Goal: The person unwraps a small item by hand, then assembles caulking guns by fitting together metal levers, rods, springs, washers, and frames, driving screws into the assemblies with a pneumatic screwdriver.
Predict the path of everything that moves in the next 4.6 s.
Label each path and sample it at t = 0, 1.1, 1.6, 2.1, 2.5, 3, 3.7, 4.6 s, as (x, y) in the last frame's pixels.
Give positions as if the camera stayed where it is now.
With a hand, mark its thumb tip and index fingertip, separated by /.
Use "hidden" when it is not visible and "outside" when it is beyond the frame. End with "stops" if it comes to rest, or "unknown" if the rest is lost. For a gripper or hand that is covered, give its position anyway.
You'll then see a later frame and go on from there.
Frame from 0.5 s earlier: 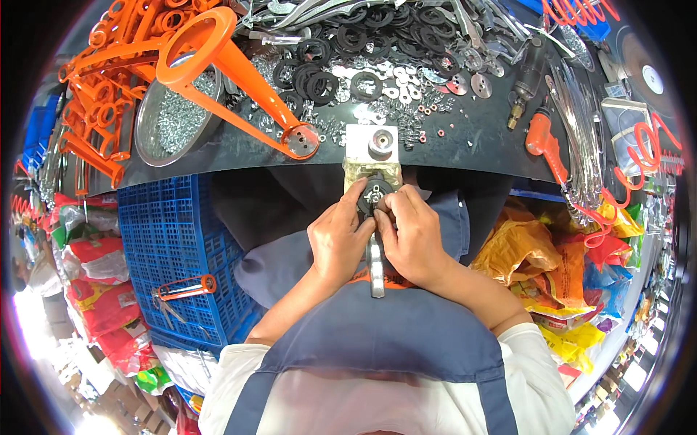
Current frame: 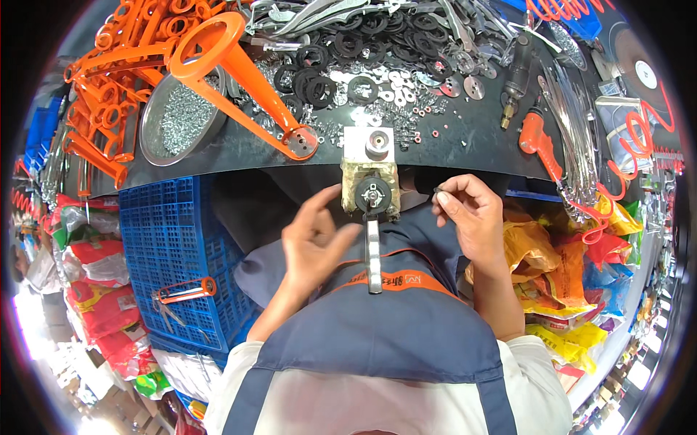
orange caulking gun frame: (242, 76) (251, 111) (294, 172) (319, 65) (279, 22) (260, 24) (206, 198) (236, 254)
round metal disc with holes: (302, 140) (369, 196) (370, 197) (415, 178) (415, 188) (396, 192) (372, 194) (370, 196)
left hand: (348, 222)/(331, 187) (375, 212)/(367, 166) (378, 210)/(370, 173) (370, 206)/(358, 155) (303, 42)/(330, 59) (313, 55)/(324, 61) (346, 225)/(316, 181) (359, 232)/(342, 194)
right hand: (442, 192)/(443, 190) (372, 182)/(370, 169) (384, 192)/(388, 180) (433, 173)/(430, 173) (433, 185)/(429, 184) (419, 190)/(411, 187) (386, 181)/(388, 189) (378, 186)/(393, 174)

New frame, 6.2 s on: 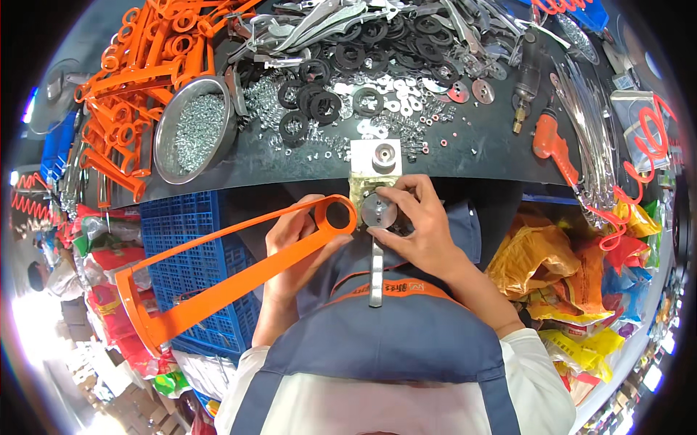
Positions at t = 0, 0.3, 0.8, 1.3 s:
orange caulking gun frame: (234, 285) (241, 287) (243, 288) (261, 284)
round metal disc with holes: (378, 211) (378, 212) (379, 211) (445, 184)
left hand: (348, 237)/(326, 202) (351, 236)/(329, 202) (354, 240)/(332, 205) (377, 238)/(363, 199)
right hand: (375, 234)/(381, 194) (376, 229)/(390, 191) (383, 233)/(382, 193) (426, 213)/(443, 160)

